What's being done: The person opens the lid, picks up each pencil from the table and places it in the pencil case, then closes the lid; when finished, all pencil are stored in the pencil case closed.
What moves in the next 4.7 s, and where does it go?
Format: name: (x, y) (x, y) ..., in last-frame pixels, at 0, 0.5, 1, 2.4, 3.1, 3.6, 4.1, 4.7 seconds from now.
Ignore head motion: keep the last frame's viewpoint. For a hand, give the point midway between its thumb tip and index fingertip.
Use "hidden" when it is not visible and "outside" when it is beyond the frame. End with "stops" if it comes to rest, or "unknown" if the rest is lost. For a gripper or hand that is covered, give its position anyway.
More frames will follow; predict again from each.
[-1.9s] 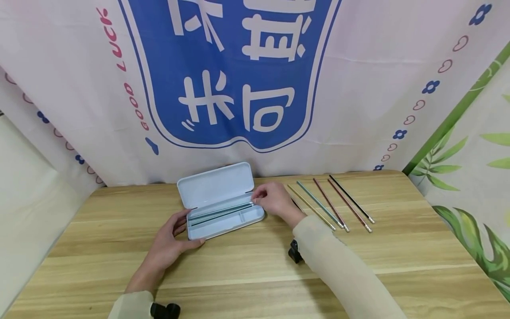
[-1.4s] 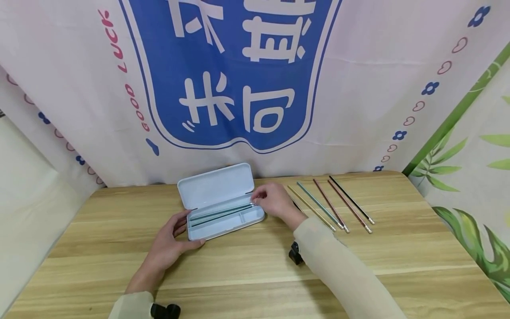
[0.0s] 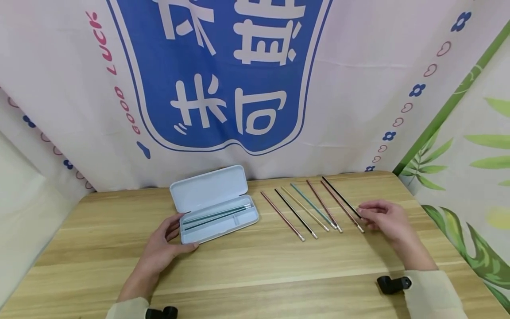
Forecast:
black pencil: (343, 199) (344, 199) (343, 199) (341, 196) (346, 174) (308, 178) (254, 191) (235, 206)
right hand: (349, 208) (353, 210) (351, 212) (350, 212) (355, 198) (324, 194) (276, 194) (254, 197)

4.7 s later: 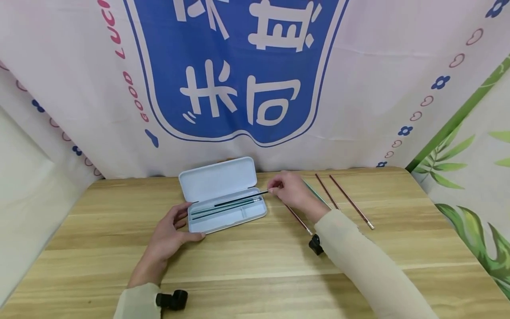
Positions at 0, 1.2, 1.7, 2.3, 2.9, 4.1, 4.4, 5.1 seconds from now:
black pencil: (243, 198) (223, 206) stops
right hand: (262, 190) (240, 197) (241, 195) (250, 191) (291, 194) (359, 216) (358, 220) (358, 222)

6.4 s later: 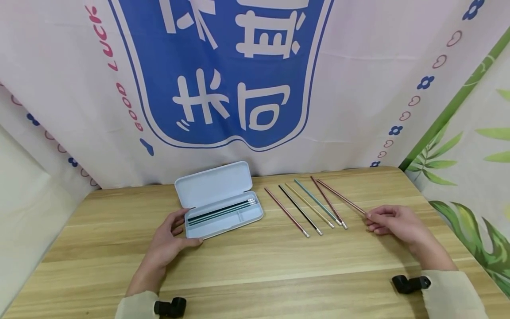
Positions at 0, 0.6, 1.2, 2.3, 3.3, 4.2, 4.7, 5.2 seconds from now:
red striped pencil: (344, 198) (345, 184) (340, 188) (289, 195) (227, 205) (220, 209) stops
right hand: (359, 216) (361, 205) (356, 206) (310, 207) (248, 196) (238, 200) (238, 201) (244, 193)

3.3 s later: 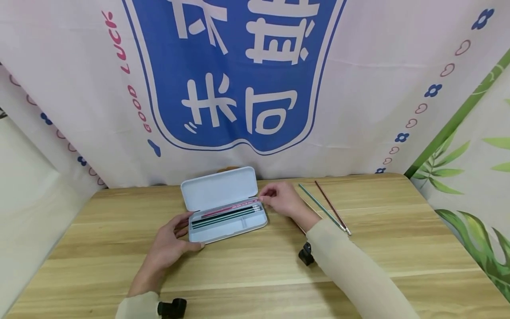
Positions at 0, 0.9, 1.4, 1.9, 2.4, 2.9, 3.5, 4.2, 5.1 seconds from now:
right hand: (253, 199) (243, 203) (242, 203) (249, 196) (281, 194) (316, 211) (338, 221) (336, 229) (344, 229)

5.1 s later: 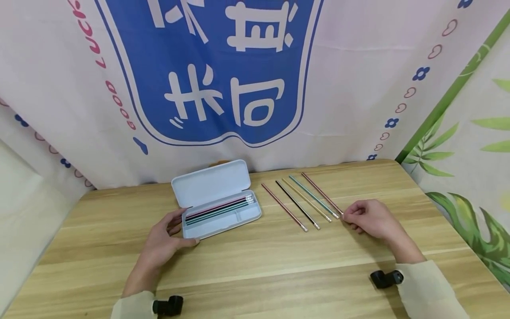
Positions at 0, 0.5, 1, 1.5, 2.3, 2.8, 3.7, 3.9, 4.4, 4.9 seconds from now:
red striped pencil: (324, 195) (325, 189) (323, 178) (315, 179) (268, 190) (235, 202) (218, 203) stops
right hand: (337, 218) (342, 206) (341, 200) (335, 200) (295, 195) (264, 195) (242, 192) (241, 193) (242, 196) (244, 192)

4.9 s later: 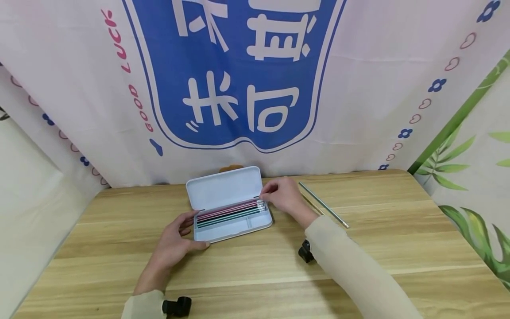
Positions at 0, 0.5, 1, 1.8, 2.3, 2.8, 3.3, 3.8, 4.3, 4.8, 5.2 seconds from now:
teal striped pencil: (324, 205) (324, 205) (324, 205) (332, 205) (332, 204) (331, 204) (329, 201) (331, 201) (337, 190) (340, 185) (334, 186)
right hand: (254, 196) (293, 184) (330, 208) (337, 219) (335, 222) (336, 223) (336, 223) (337, 222) (340, 213) stops

